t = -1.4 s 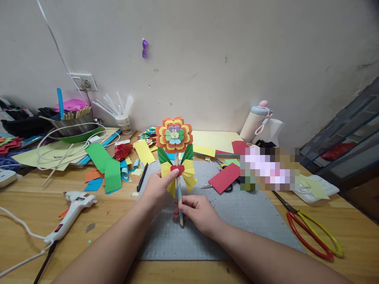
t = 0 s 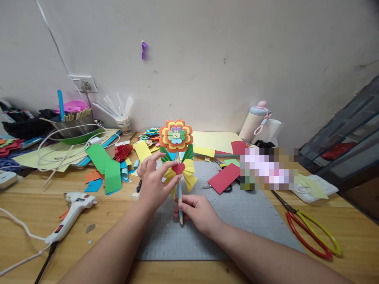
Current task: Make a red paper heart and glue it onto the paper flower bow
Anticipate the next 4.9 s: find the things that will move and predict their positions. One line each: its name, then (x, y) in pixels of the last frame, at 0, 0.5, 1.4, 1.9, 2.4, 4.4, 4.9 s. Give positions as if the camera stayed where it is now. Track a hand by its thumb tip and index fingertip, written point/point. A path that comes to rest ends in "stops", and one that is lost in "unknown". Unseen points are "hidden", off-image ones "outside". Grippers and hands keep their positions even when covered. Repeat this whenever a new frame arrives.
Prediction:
paper flower with yellow bow and red heart: (178, 164) (182, 161) (174, 164) (174, 165) (166, 172) (166, 173) (186, 157)
left hand: (177, 173)/(177, 163) (181, 178)/(186, 170) (179, 169)/(178, 175) (153, 154)/(172, 158) (135, 152)/(164, 149) (130, 148)/(145, 152) (187, 172)/(186, 164)
right hand: (176, 203)/(177, 210) (179, 198)/(178, 204) (176, 206)/(179, 213) (176, 207)/(175, 213) (172, 217)/(171, 219) (180, 201)/(176, 204) (185, 187)/(189, 181)

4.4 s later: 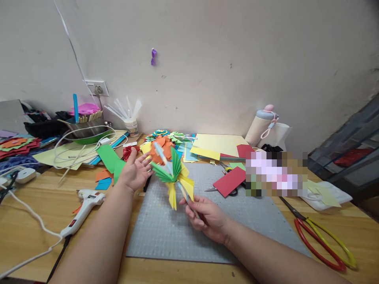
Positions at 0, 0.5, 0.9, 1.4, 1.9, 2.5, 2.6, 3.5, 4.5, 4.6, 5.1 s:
paper flower with yellow bow and red heart: (172, 174) (192, 159) (189, 161) (186, 162) (181, 166) (188, 166) (194, 164) (183, 161) (174, 131) stops
yellow paper rectangle: (205, 153) (205, 153) (205, 153) (205, 153) (205, 153) (205, 153) (205, 153) (205, 153) (205, 153) (205, 153) (205, 124)
left hand: (139, 149)/(152, 153) (193, 173)/(192, 166) (188, 173)/(189, 172) (174, 162)/(185, 168) (184, 168)/(184, 176) (184, 170)/(186, 170) unknown
right hand: (187, 201)/(181, 204) (190, 188)/(194, 182) (187, 199)/(184, 198) (187, 198)/(182, 197) (184, 205)/(180, 204) (185, 201)/(180, 201) (188, 195)/(182, 195) (194, 188)/(196, 192) (193, 126)/(194, 124) (201, 127)/(201, 125) (212, 154)/(208, 150)

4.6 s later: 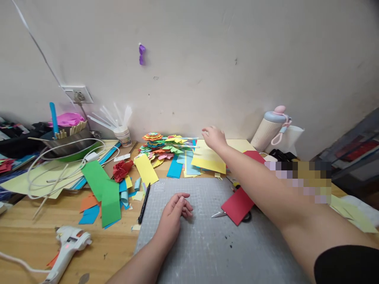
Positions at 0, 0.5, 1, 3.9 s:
stack of cream and red paper sheets: (235, 150) (235, 150) (228, 149) (228, 145)
left hand: (185, 195)/(189, 197) (189, 197)/(191, 197) (190, 199)/(191, 199) (209, 159)/(208, 159)
right hand: (204, 135)/(203, 132) (218, 167)/(213, 161) (226, 161)/(218, 154) (221, 151)/(220, 148)

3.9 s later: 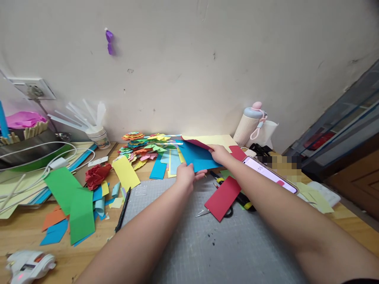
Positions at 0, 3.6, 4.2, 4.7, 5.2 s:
large blue paper sheet: (198, 156) outside outside outside (199, 272)
small pale yellow paper scrap: hidden (200, 177) outside hidden hidden
left hand: (192, 158)/(192, 159) (123, 281)/(113, 251) outside (121, 226)/(114, 218) outside/(185, 240)
right hand: (204, 149)/(203, 146) (199, 181)/(195, 184) outside (233, 246)/(226, 240) (226, 207)/(216, 192)

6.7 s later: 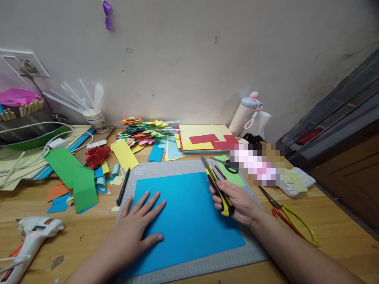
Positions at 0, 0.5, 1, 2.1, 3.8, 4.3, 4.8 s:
yellow and black utility knife: (218, 189) (214, 191) (234, 173) stops
right hand: (215, 182)/(211, 182) (212, 186)/(209, 186) (232, 178)/(229, 158) (270, 168)/(258, 158) unknown

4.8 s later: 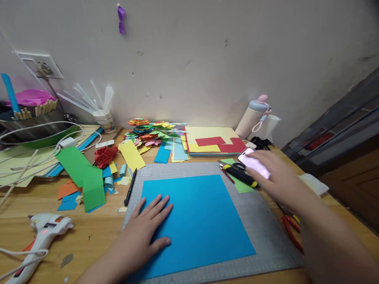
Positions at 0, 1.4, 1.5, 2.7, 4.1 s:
light green paper piece: (242, 185) (242, 185) (242, 185) (242, 185) (214, 168)
left hand: (168, 238)/(174, 204) (170, 235)/(180, 210) stops

